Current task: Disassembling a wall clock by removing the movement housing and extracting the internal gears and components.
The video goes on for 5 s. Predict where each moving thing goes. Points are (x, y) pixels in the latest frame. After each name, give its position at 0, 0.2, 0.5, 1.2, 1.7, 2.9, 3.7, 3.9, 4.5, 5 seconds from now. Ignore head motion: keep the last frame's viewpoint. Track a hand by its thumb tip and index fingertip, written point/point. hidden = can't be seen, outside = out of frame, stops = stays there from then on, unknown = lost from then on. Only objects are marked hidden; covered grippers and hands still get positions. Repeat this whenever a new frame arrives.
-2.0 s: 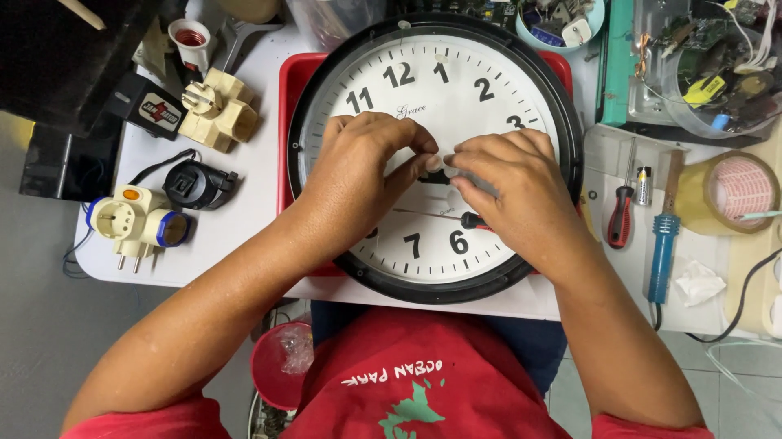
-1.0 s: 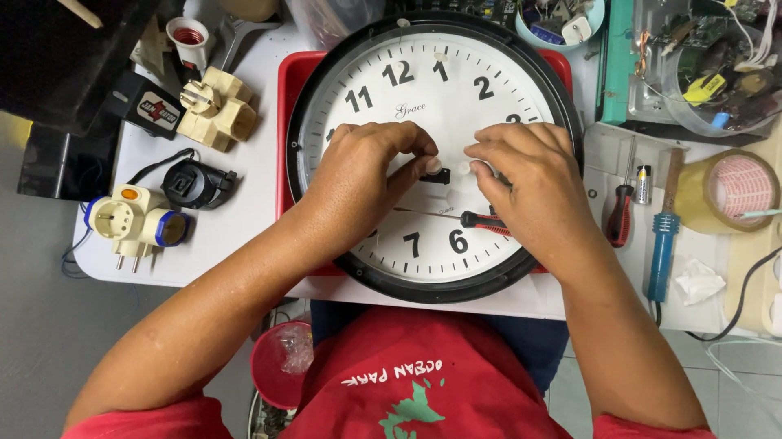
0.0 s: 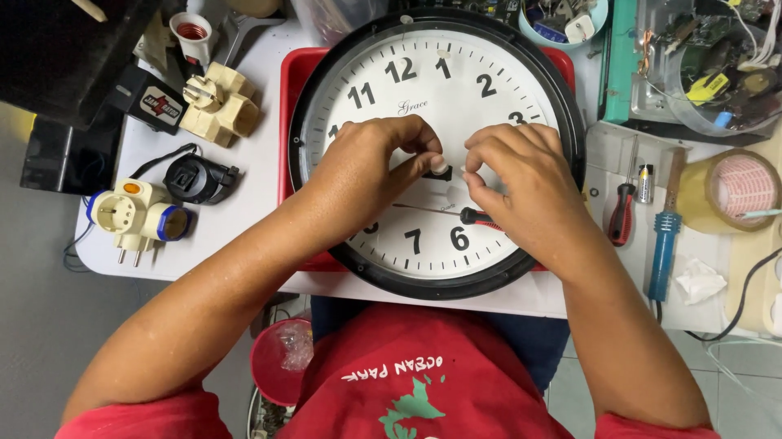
white plastic gear with shaft: (439, 165) (443, 164) (454, 162) (438, 144) (431, 157) hidden hidden hidden hidden hidden
small translucent plastic gear: (464, 169) (474, 160) (469, 160) (458, 161) (458, 159) hidden hidden hidden hidden (535, 141)
left hand: (443, 158)/(437, 162) (446, 160)/(443, 162) (454, 155)/(450, 161) (439, 136)/(432, 146) (431, 161)/(425, 160) (419, 164)/(429, 163) (432, 162)/(438, 173) (433, 164)/(439, 174) (428, 158)/(436, 167) (408, 150)/(397, 149)
right hand: (471, 174)/(471, 172) (482, 166)/(483, 165) (509, 167)/(499, 161) (455, 172)/(466, 158) (456, 169)/(461, 149) (528, 145)/(527, 123) (522, 151)/(524, 131) (523, 151)/(524, 131) (516, 156)/(515, 136) (536, 160)/(519, 127)

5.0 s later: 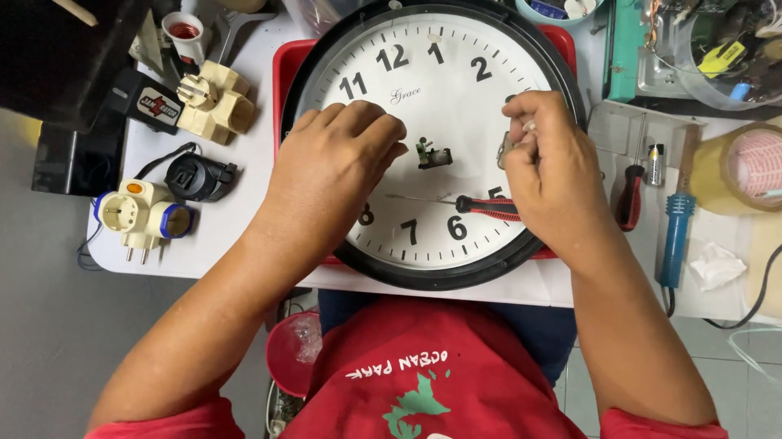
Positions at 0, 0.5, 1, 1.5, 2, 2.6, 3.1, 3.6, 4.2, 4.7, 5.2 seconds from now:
small translucent plastic gear: (529, 126) (473, 134) (469, 142) (466, 150) (463, 158) (463, 157) (464, 157) (461, 157) (452, 160) stops
left hand: (398, 141)/(387, 141) (394, 157)/(385, 153) (415, 180)/(406, 178) (427, 187)/(415, 182) (434, 188)/(422, 189) (433, 186)/(422, 186) (431, 183)/(424, 184) (430, 184)/(421, 186) (427, 187)/(422, 187) (430, 191)/(423, 191) (431, 192)/(424, 190)
right hand: (531, 146)/(511, 112) (484, 139)/(470, 131) (465, 144)/(462, 145) (470, 145)/(465, 148) (467, 153)/(463, 153) (481, 151)/(478, 157) (472, 155)/(471, 161) (468, 153)/(471, 161) (466, 165)/(459, 160) (463, 167)/(459, 165) (462, 165)/(465, 164)

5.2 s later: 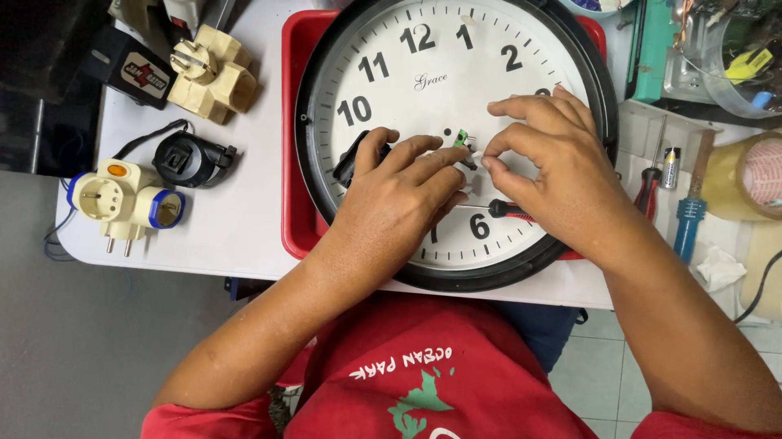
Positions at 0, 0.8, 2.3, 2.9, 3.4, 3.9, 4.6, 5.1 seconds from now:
white plastic gear with shaft: hidden hidden (500, 146) (478, 148) (474, 153) stops
left hand: (460, 189)/(451, 186) (442, 153)/(447, 153) (450, 192)/(462, 108) (456, 166)/(458, 122) (458, 163)/(450, 130) stops
right hand: (489, 160)/(492, 160) (537, 165)/(532, 162) (508, 148)/(503, 141) (492, 147)/(481, 144) (491, 153)/(479, 148) (491, 156)/(478, 150) (489, 163)/(499, 160) (487, 161)/(500, 157)

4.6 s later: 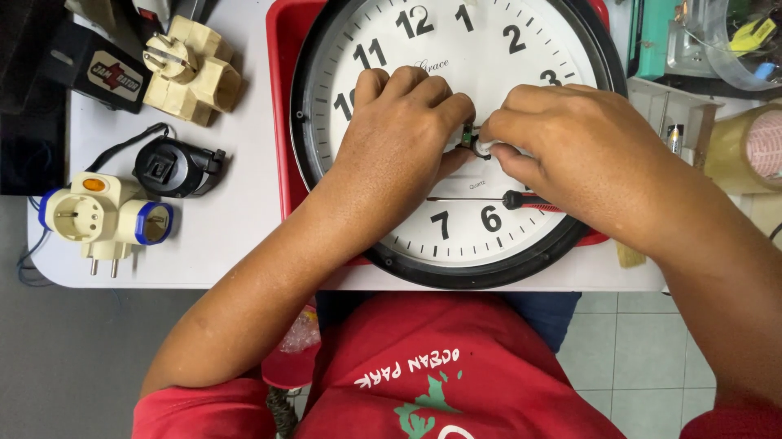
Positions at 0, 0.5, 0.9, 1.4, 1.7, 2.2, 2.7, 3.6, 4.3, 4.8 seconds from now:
left hand: (466, 155)/(455, 120) (465, 156)/(455, 119) (463, 162)/(456, 124) (464, 160)/(457, 123) (465, 156)/(459, 122) (467, 160)/(468, 105) (467, 156)/(452, 122) (469, 157)/(450, 132) stops
right hand: (499, 152)/(510, 149) (496, 150)/(510, 146) (496, 152)/(513, 147) (500, 162)/(500, 139) (503, 170)/(504, 139) (502, 162)/(497, 136) (496, 166)/(506, 144) (499, 165)/(506, 144) (498, 172)/(509, 148) (499, 173)/(510, 149)

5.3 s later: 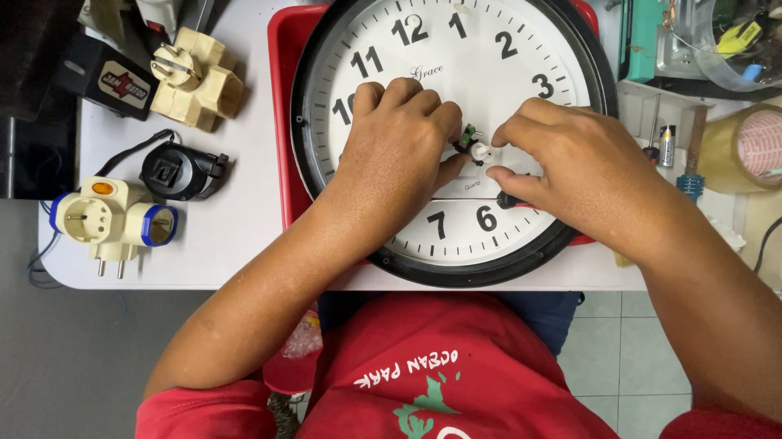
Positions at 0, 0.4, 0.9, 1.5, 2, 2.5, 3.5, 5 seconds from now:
black clock mechanism with green circuit board and copper coil: (469, 144) (470, 144) (468, 143) (466, 140) (474, 141) (474, 137) (481, 121) (490, 21)
white plastic gear with shaft: (480, 151) (481, 150) (480, 150) (478, 149) (483, 151) (484, 146) (491, 141) (493, 45)
left hand: (464, 157)/(443, 136) (459, 165)/(441, 136) (458, 158)/(445, 132) (470, 153)/(447, 137) (476, 160)/(459, 135) (478, 159)/(466, 124) (479, 144)/(472, 127) (471, 45)/(470, 21)
right hand: (494, 174)/(502, 147) (491, 162)/(493, 143) (490, 155)/(489, 148) (486, 157)/(495, 130) (486, 165)/(491, 146) (481, 162)/(489, 145) (487, 139)/(505, 124) (516, 34)/(518, 4)

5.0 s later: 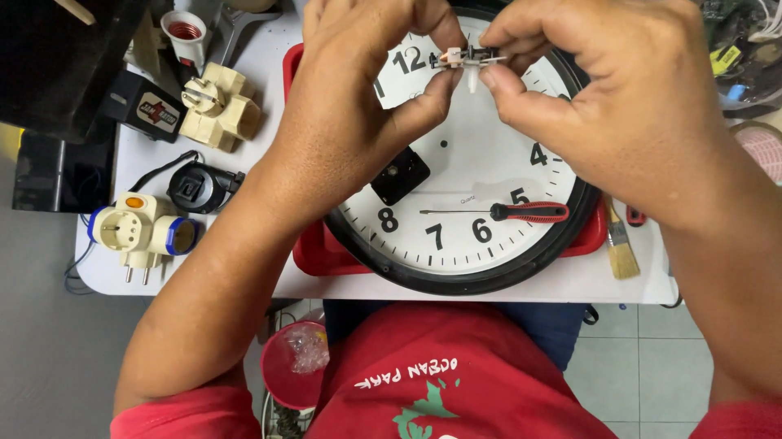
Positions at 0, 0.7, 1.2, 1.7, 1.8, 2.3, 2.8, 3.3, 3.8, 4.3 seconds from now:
black clock mechanism with green circuit board and copper coil: (468, 57) (465, 58) (528, 61) (510, 88) (509, 88) (491, 121) (485, 144) (476, 152) (427, 185) (431, 178)
white plastic gear with shaft: (473, 77) (471, 74) (528, 77) (510, 102) (509, 101) hidden hidden hidden hidden hidden
black square movement housing: (400, 174) (400, 174) (400, 174) (400, 174) (401, 158) (411, 169) (412, 179) (413, 174) (425, 172) (431, 177)
left hand: (451, 78)/(447, 59) (448, 76)/(441, 44) (376, 176)/(346, 114) (388, 212)/(369, 124) (394, 217)/(371, 137) (415, 230)/(391, 133) (397, 221)/(396, 141) (408, 216)/(397, 144) (428, 222)/(401, 148) (437, 231)/(410, 152)
right hand: (495, 66)/(493, 42) (495, 57)/(490, 46) (545, 63)/(549, 44) (523, 92)/(530, 76) (525, 93)/(529, 77) (510, 123)/(511, 112) (510, 138)/(511, 138) (495, 152)/(499, 147) (448, 174)/(447, 172) (455, 166)/(451, 162)

